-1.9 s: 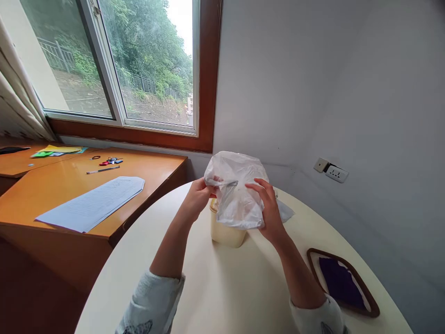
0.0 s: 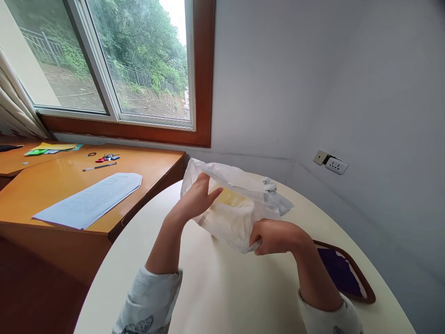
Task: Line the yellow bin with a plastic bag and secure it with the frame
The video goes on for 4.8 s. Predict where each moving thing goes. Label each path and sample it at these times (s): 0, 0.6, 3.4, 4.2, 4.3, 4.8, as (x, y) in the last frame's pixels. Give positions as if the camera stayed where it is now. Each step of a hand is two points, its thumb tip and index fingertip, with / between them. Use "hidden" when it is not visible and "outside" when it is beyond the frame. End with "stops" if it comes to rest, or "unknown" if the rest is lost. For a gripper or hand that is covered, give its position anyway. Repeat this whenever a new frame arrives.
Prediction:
white plastic liner bag: (233, 204) (233, 209) (232, 255) (239, 271) (244, 273) (239, 263)
small yellow bin: (229, 216) (229, 216) hidden (244, 276) (250, 285) (242, 280)
left hand: (222, 187)/(218, 172) (219, 183)/(216, 178) (214, 255)/(202, 209) (241, 288)/(232, 299) (248, 299)/(236, 310) (242, 299)/(235, 310)
right hand: (264, 254)/(257, 256) (255, 211)/(263, 223) unknown

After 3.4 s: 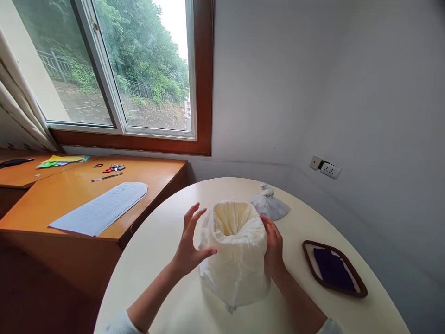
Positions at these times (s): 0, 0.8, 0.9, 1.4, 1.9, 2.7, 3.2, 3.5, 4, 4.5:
white plastic liner bag: (234, 250) (241, 264) (245, 267) (241, 259) (244, 262) (243, 256) (237, 253) (237, 255) (239, 253) (239, 257)
left hand: (219, 251)/(207, 212) (242, 276)/(235, 286) (249, 284)/(239, 295) (243, 285)/(238, 296) (245, 286)/(238, 296) (251, 292)/(247, 299) (247, 291)/(246, 293) (243, 286)/(239, 295) stops

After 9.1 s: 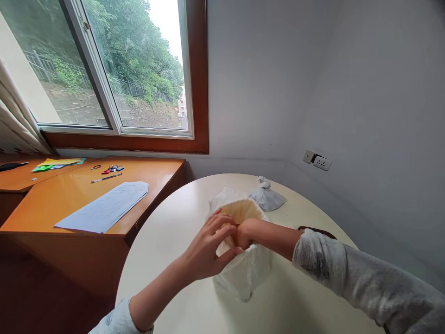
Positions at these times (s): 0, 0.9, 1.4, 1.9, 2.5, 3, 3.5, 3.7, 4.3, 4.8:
white plastic liner bag: (240, 249) (249, 252) (241, 236) (241, 234) (234, 227) (230, 229) (234, 222) stops
small yellow bin: (238, 241) (251, 253) (244, 239) (240, 229) (234, 220) (231, 221) (235, 215) stops
brown square bin frame: (318, 234) (318, 234) (318, 234) (318, 234) (318, 234) (318, 234) (318, 234) (318, 234) (333, 239) (316, 205)
left hand: (241, 250)/(242, 235) (233, 276)/(229, 252) (226, 256)/(223, 242) (226, 246)/(222, 230) (228, 219)/(211, 190) (218, 238)/(221, 226) (208, 209)/(206, 200) (226, 220)/(226, 207) (224, 193)/(226, 201) (212, 186)/(208, 189)

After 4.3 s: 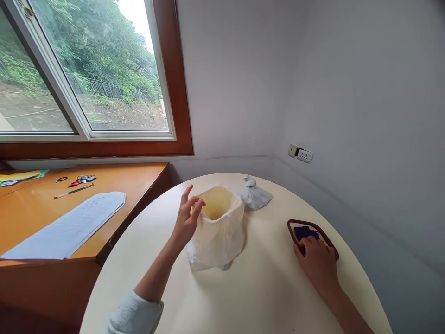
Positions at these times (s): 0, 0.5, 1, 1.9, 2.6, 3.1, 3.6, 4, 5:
brown square bin frame: (313, 240) (301, 209) (239, 183) (215, 199) (217, 192) (215, 190) (220, 196) (217, 200) (215, 203)
left hand: (201, 200)/(205, 208) (187, 194)/(183, 197) (194, 201)/(186, 210) (190, 198)/(190, 204) (190, 195)/(186, 183) (198, 207)/(199, 189) (210, 221)/(210, 203) (207, 225)/(207, 209) (209, 221)/(202, 220)
right hand: (297, 245)/(300, 250) (293, 234)/(295, 233) (247, 215)/(243, 214) (250, 202)/(247, 182) (243, 203)/(239, 186) (241, 203)/(236, 187) (243, 205)/(238, 189) (242, 206)/(234, 193) (238, 208)/(232, 195)

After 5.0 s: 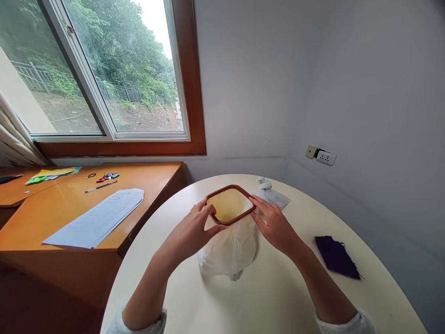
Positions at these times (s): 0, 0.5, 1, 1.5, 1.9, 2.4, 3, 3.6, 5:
brown square bin frame: (230, 205) (228, 204) (227, 204) (228, 204) (229, 205) (232, 205) (232, 207) (233, 208) (228, 218)
left hand: (225, 224)/(218, 222) (222, 223)/(216, 223) (224, 224)/(220, 218) (225, 226)/(219, 220) (225, 227)/(219, 221) (227, 225)/(219, 223) (229, 224)/(218, 225) (228, 224)/(218, 226) (214, 208)/(214, 211)
right hand: (254, 212)/(247, 198) (251, 212)/(246, 197) (250, 212)/(246, 197) (251, 211)/(247, 197) (253, 209)/(247, 198) (257, 209)/(250, 204) (256, 206)/(246, 202) (237, 191)/(233, 188) (246, 210)/(258, 217)

